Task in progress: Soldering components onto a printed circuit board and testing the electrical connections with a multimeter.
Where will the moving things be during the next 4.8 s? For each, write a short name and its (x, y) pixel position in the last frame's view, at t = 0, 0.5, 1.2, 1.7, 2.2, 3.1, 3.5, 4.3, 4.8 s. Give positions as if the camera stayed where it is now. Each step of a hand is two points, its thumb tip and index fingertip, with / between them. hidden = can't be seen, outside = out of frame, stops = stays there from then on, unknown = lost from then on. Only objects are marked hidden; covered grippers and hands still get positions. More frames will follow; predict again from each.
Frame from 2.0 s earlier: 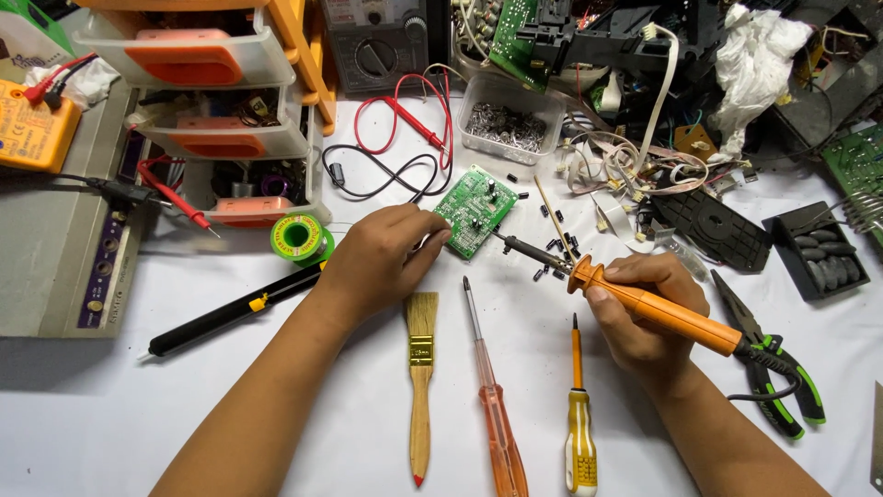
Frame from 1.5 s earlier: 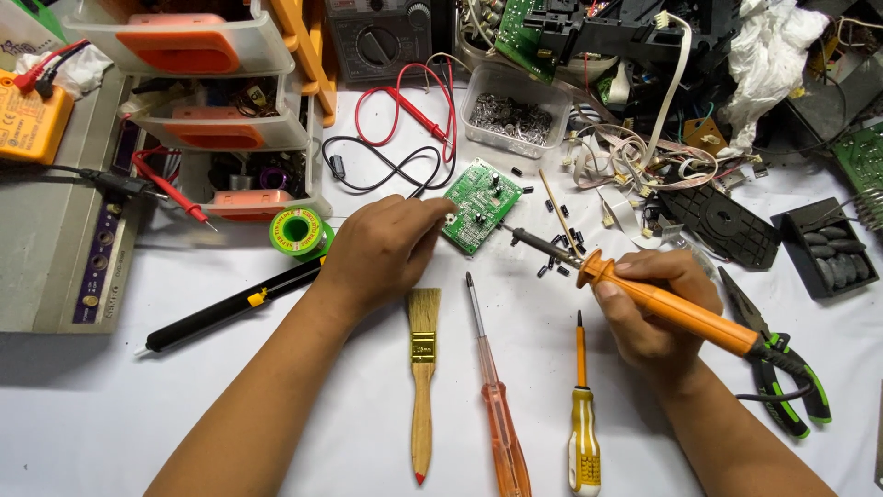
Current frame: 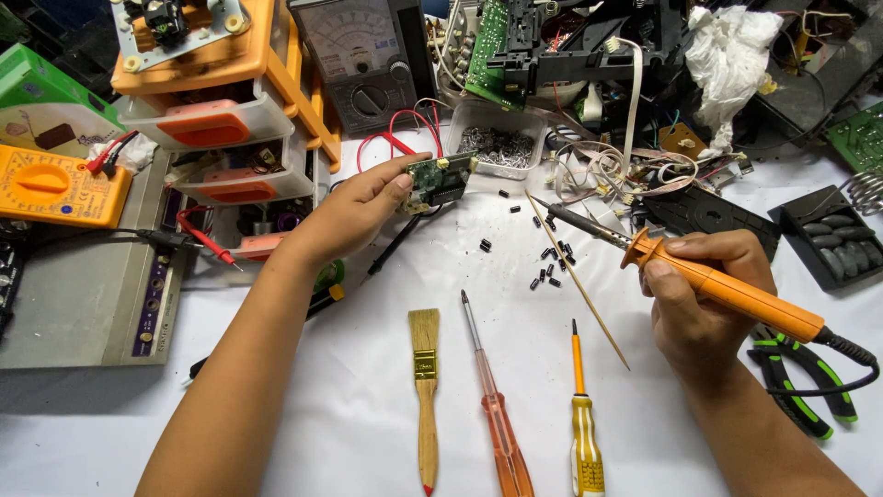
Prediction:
small green circuit board: (437, 181) (440, 184) (441, 185) (440, 187) (446, 189) (462, 225) (465, 226) (452, 181) (451, 177)
left hand: (408, 180)/(429, 155) (412, 184)/(436, 160) (415, 188)/(435, 160) (415, 188)/(435, 159) (421, 194)/(439, 165) (450, 253)/(471, 212) (454, 261)/(476, 222) (430, 182)/(444, 163) (426, 172)/(443, 159)

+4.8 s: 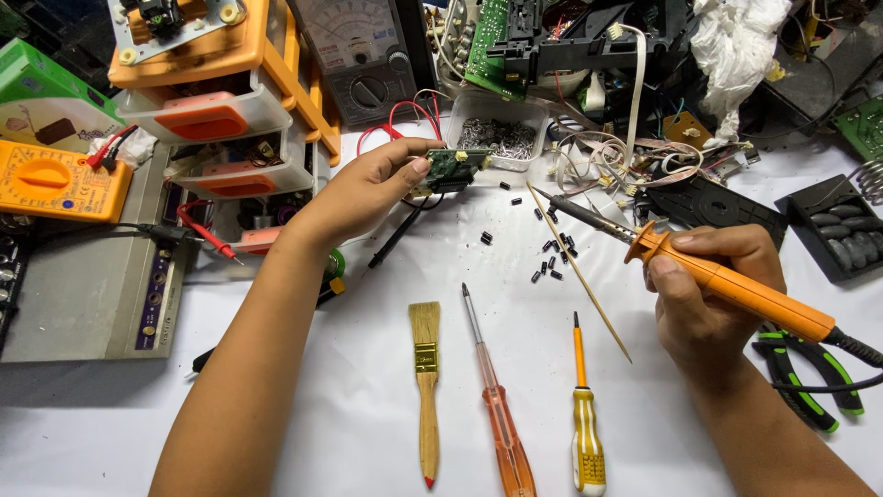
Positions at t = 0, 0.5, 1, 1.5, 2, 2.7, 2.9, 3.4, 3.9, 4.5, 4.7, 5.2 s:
orange soldering iron: (702, 269) (700, 269) (698, 269) (691, 269) (667, 281) (627, 291) (624, 292) (613, 290) stops
small green circuit board: (451, 168) (448, 172) (469, 217) (471, 228) stops
left hand: (425, 163)/(443, 150) (425, 167)/(441, 153) (464, 247)/(474, 208) (461, 257)/(459, 221) (445, 250)/(437, 246) (451, 253)/(450, 247) (449, 252)/(450, 247) (449, 253)/(450, 249) (449, 252)/(450, 249) (449, 253)/(451, 249) (450, 252)/(452, 248) (442, 242)/(439, 240)
right hand: (665, 257)/(689, 248) (665, 256)/(687, 248) (664, 254)/(682, 246) (657, 257)/(676, 247) (635, 273)/(651, 264) (596, 282)/(612, 273) (591, 283)/(607, 274) (581, 283)/(600, 272) stops

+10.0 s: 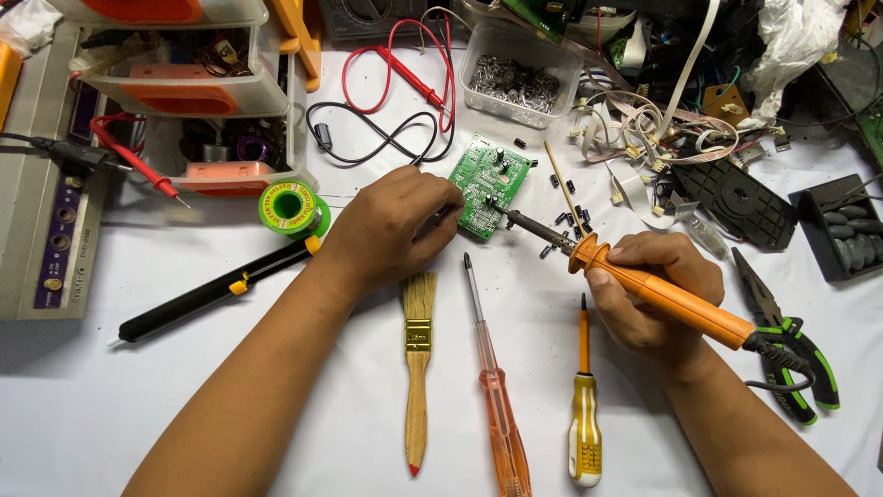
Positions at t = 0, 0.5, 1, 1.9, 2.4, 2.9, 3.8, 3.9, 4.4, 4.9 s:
orange soldering iron: (635, 279) (634, 278) (635, 282) (632, 282) (631, 282) (674, 298) (789, 254) (786, 259) (739, 279) (669, 296)
thin solder wire: (342, 196) (343, 196) (343, 195) (341, 195) (329, 193) (414, 145) hidden hidden hidden hidden
small black capacitor: hidden hidden hidden hidden hidden hidden (546, 250) (546, 250) (571, 266) (596, 293)
left hand: (453, 213)/(454, 211) (452, 213)/(453, 208) (451, 215)/(452, 209) (453, 214)/(453, 209) (437, 191)/(441, 189) (399, 153)/(402, 144) (546, 263)/(525, 261) (540, 259)/(534, 251) (563, 277)/(559, 272) (583, 302)/(586, 295)
right hand: (598, 268)/(621, 256) (599, 269)/(621, 257) (600, 271)/(621, 260) (598, 271)/(620, 259) (597, 267)/(618, 259) (642, 280)/(663, 267) (766, 231)/(791, 233) (764, 225)/(788, 236) (678, 266)/(713, 252) (607, 290)/(650, 278)

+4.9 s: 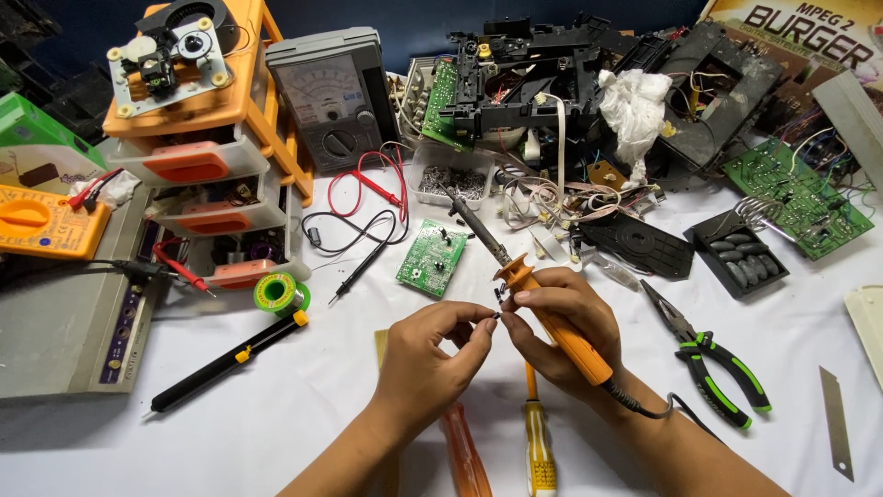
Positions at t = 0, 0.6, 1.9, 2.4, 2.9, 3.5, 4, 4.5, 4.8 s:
orange soldering iron: (544, 311) (540, 314) (595, 299) (618, 288) (602, 287) (598, 293) (587, 312) (580, 314) (572, 316)
small black capacitor: (495, 316) (492, 322) (428, 267) (435, 266) (431, 265) (437, 260) hidden hidden hidden
left hand: (490, 325)/(493, 320) (489, 333)/(490, 323) (421, 272)/(423, 267) (429, 274)/(428, 266) (428, 268)/(425, 262) (427, 262)/(429, 267) (432, 262)/(432, 267) (427, 257)/(429, 268) (422, 261)/(433, 262)
right hand: (507, 314)/(521, 297) (505, 318)/(520, 304) (574, 292)/(581, 287) (595, 283)/(614, 266) (580, 288)/(596, 270) (572, 292)/(579, 270) (561, 310)/(565, 292) (554, 313)/(559, 295) (547, 317)/(550, 299)

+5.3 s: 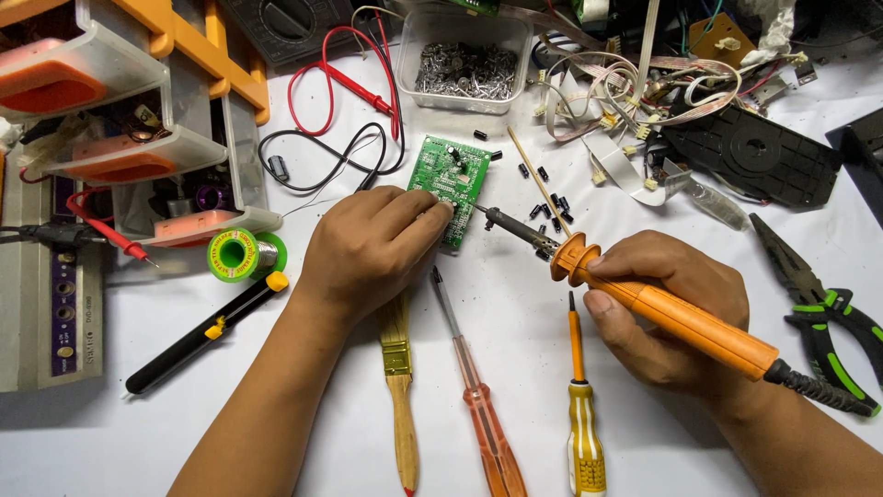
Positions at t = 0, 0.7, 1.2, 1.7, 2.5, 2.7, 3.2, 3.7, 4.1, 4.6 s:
orange soldering iron: (635, 294) (614, 297) (611, 296) (653, 302) stops
left hand: (430, 204)/(440, 212) (428, 205)/(437, 217) (425, 202)/(432, 220) (416, 217)/(416, 212) (435, 259)/(445, 252) (437, 261)/(445, 254) (432, 260)/(444, 253) (435, 255)/(443, 259) stops
right hand: (596, 292)/(601, 268) (576, 294)/(580, 271) (575, 293)/(578, 269) (615, 290)/(618, 270) (617, 287)/(619, 269) (618, 288)/(621, 272) stops

